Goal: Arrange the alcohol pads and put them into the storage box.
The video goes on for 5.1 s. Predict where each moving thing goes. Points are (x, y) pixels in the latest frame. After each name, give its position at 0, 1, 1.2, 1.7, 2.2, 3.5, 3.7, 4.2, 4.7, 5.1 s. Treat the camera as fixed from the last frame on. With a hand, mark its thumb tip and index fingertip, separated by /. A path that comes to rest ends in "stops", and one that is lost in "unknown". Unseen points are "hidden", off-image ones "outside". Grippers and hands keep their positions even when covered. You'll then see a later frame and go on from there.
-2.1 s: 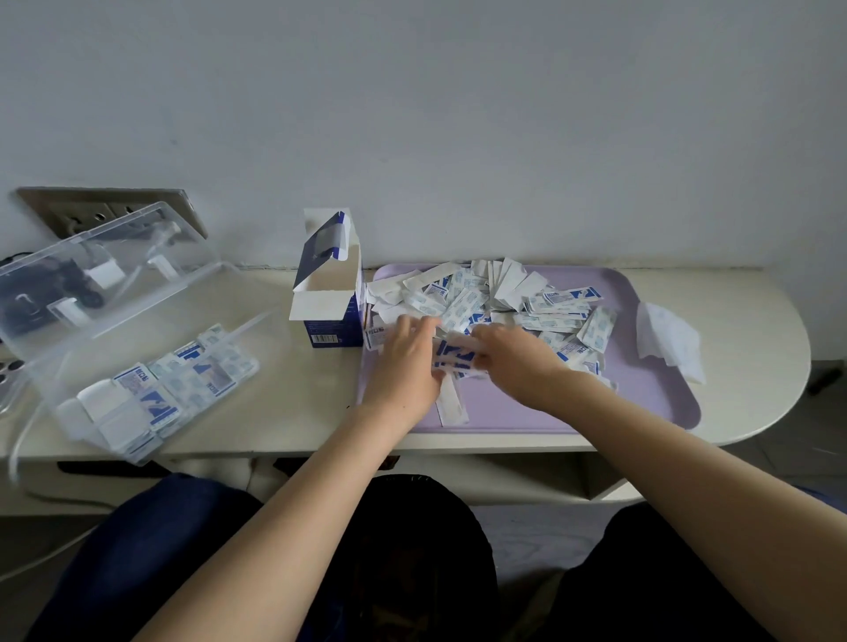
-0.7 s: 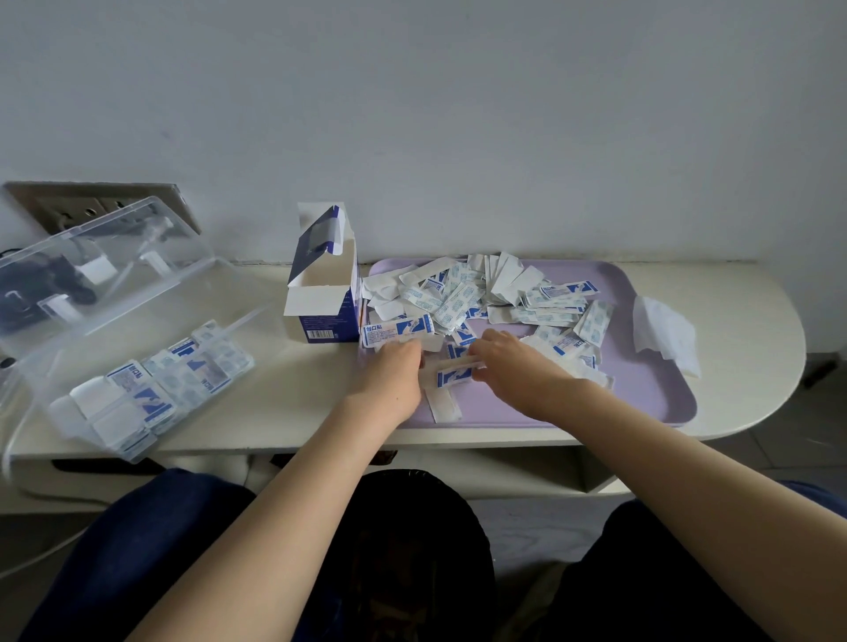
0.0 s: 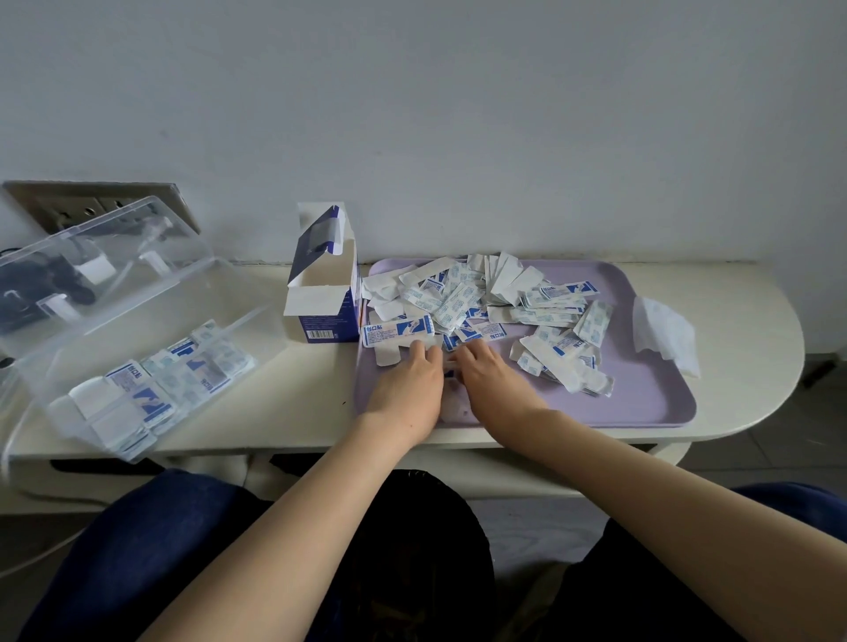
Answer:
stack of alcohol pads: (450, 375) (359, 382) (296, 359) (212, 333) (226, 281) (246, 338) stops
left hand: (420, 375)/(431, 350) (312, 362)/(311, 380) (232, 340)/(242, 355) (150, 325)/(155, 318) (159, 361)/(173, 362) (146, 364)/(161, 357) (150, 363)/(162, 359) (174, 359)/(186, 339) (336, 348)/(357, 331) (399, 352)/(407, 310)
right hand: (472, 379)/(451, 353) (373, 387)/(360, 402) (328, 392)/(299, 354) (194, 310)/(206, 312) (212, 264)/(216, 261) (222, 344)/(229, 347) (206, 324)/(228, 325) (262, 341)/(247, 322) (428, 350)/(413, 317) (474, 354)/(484, 294)

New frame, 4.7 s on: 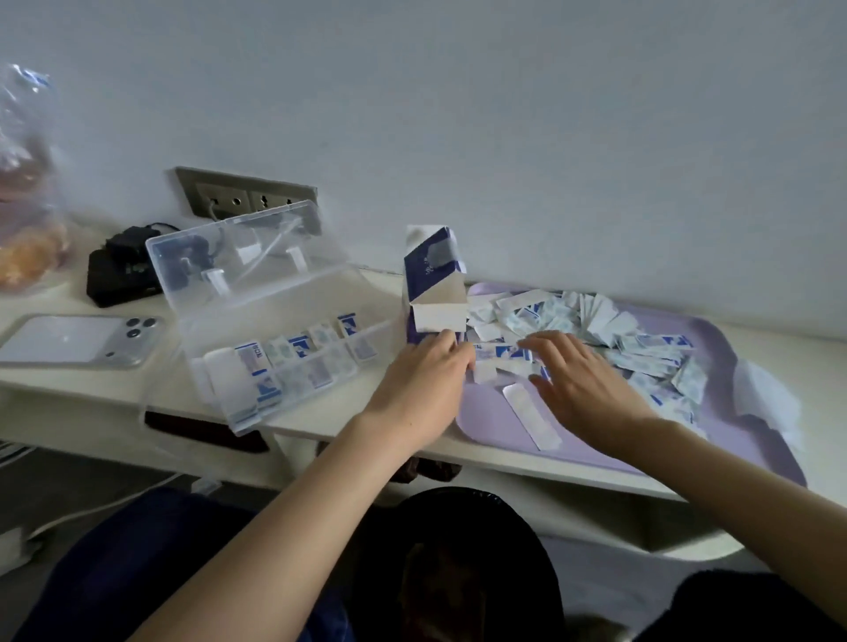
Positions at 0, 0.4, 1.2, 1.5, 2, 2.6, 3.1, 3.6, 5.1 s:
stack of alcohol pads: hidden hidden (525, 333) (529, 332) (522, 367) (524, 379) (527, 365) (533, 378) (495, 396)
left hand: (455, 360)/(474, 347) (499, 374)/(511, 334) (528, 378)/(520, 355) (524, 381)/(510, 357) (525, 400)/(504, 351) (514, 384)/(491, 357) (524, 371)/(515, 350) (503, 374)/(513, 348) (469, 386)/(469, 401)
right hand: (533, 377)/(522, 343) (570, 388)/(584, 331) (540, 348)/(525, 324) (547, 332)/(544, 340) (532, 359)/(525, 348) (519, 393)/(524, 352) (540, 365)/(535, 359) (549, 380)/(541, 355) (508, 407)/(498, 390)

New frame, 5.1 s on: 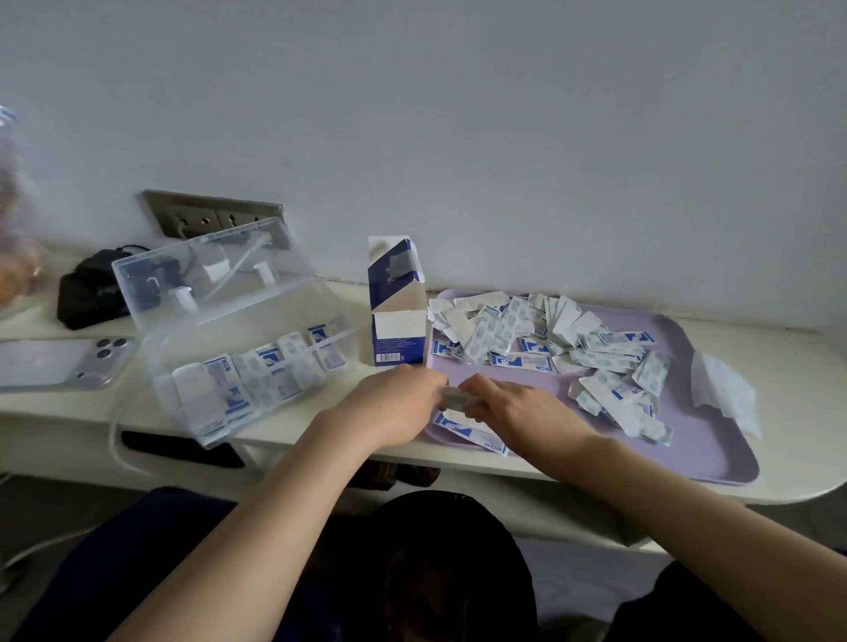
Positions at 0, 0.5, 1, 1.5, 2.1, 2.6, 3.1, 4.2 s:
stack of alcohol pads: (457, 397) (390, 355) (314, 313) (315, 325) (323, 345) (322, 343) (324, 343) (331, 343)
left hand: (431, 389)/(432, 403) (365, 321)/(362, 331) (291, 307)/(280, 277) (285, 348)/(287, 348) (285, 348)/(288, 351) (285, 347)/(286, 349) (285, 348)/(286, 349) (452, 360)/(454, 349)
right hand: (470, 407)/(461, 391) (404, 349)/(398, 361) (302, 300)/(313, 291) (312, 313)/(315, 316) (307, 318)/(312, 323) (303, 329)/(302, 340) (307, 327)/(309, 334) (571, 362)/(559, 329)

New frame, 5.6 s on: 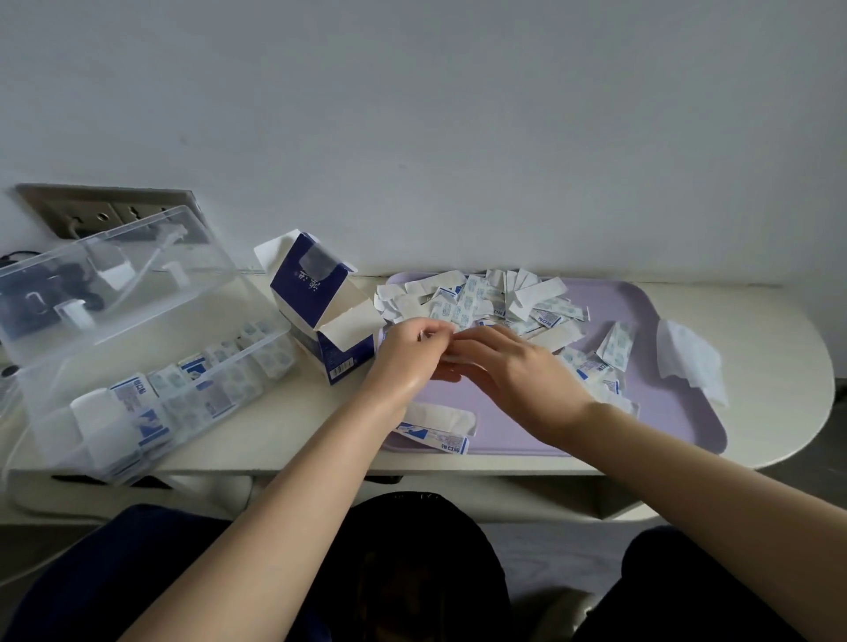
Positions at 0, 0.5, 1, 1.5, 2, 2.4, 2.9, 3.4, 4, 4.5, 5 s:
stack of alcohol pads: (447, 355) (461, 357) (452, 389) (466, 392) (471, 384) (466, 384) (461, 375) (440, 367) (355, 393) (183, 340) (189, 347)
left hand: (445, 328)/(455, 329) (446, 356)/(460, 334) (431, 381)/(438, 363) (442, 394)/(450, 385) (449, 390)/(457, 371) (435, 389)/(445, 378) (427, 380)/(440, 365) (392, 377)/(425, 353) (284, 400)/(325, 374) (133, 341)/(124, 317) (89, 408)/(81, 384)
right hand: (458, 366)/(445, 355) (469, 358)/(457, 327) (462, 381)/(467, 366) (465, 385)/(464, 375) (496, 397)/(471, 364) (483, 385)/(467, 357) (474, 373)/(464, 370) (454, 366)/(441, 356) (375, 401)/(364, 400) (132, 345)/(215, 367) (188, 356)/(202, 366)

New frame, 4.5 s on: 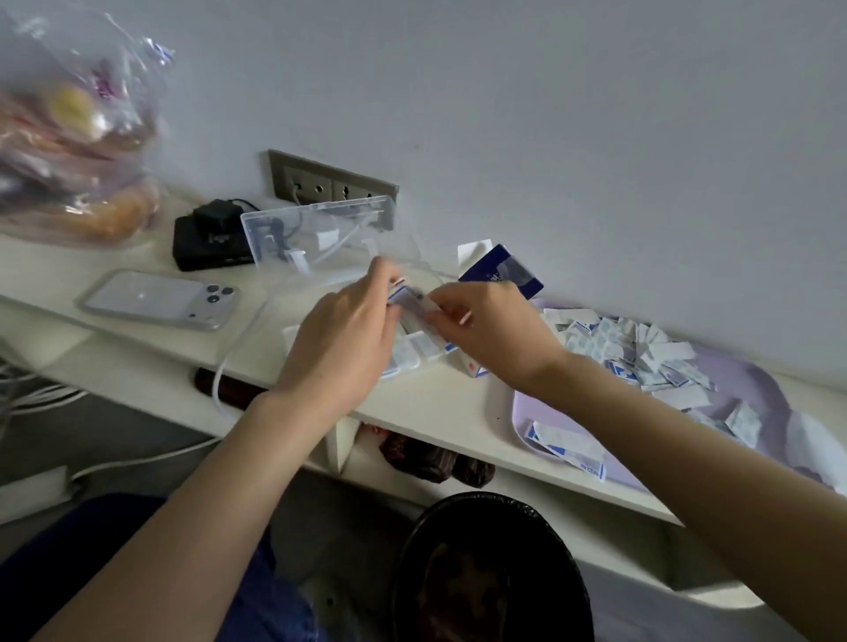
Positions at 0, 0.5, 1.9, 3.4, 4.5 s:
stack of alcohol pads: (417, 304) (369, 311) (395, 340) stops
stack of alcohol pads: hidden hidden hidden (549, 333) (584, 422)
left hand: (399, 295)/(398, 274) (326, 337)/(311, 317) (331, 332)/(337, 303) (541, 418)/(537, 396) (571, 404)/(574, 381)
right hand: (411, 297)/(447, 332) (375, 319)/(384, 330) (382, 305)/(389, 314) (547, 346)/(571, 351) (597, 417)/(591, 400)

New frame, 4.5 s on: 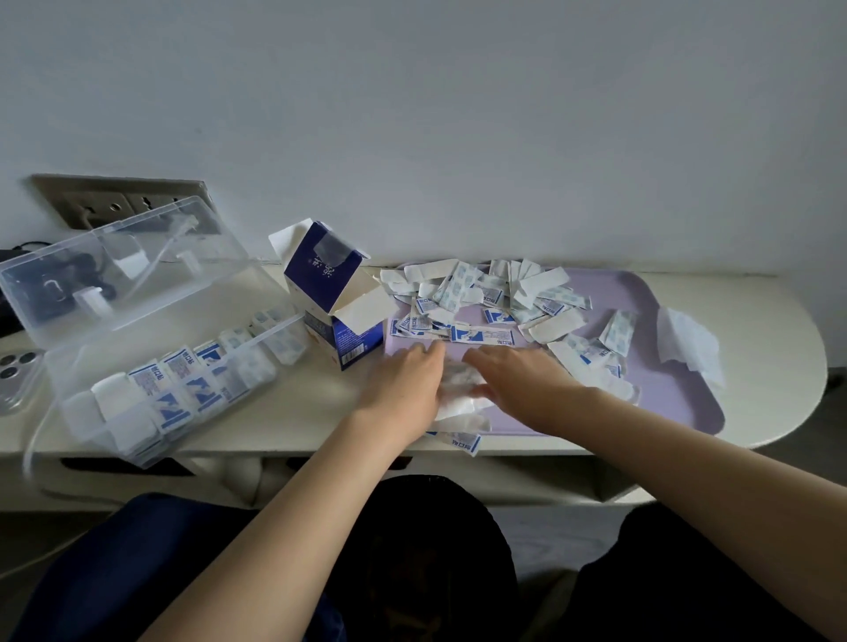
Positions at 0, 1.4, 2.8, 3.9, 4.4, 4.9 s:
stack of alcohol pads: (458, 384) (461, 372) (460, 369) (421, 386) (332, 362) (203, 290)
left hand: (437, 370)/(438, 345) (442, 369)/(435, 342) (438, 375)/(443, 352) (373, 375)/(396, 353) (290, 350)/(306, 336) (158, 342)/(150, 317)
right hand: (471, 374)/(464, 358) (474, 360)/(466, 346) (485, 369)/(458, 340) (429, 390)/(421, 373) (327, 358)/(328, 352) (191, 278)/(223, 302)

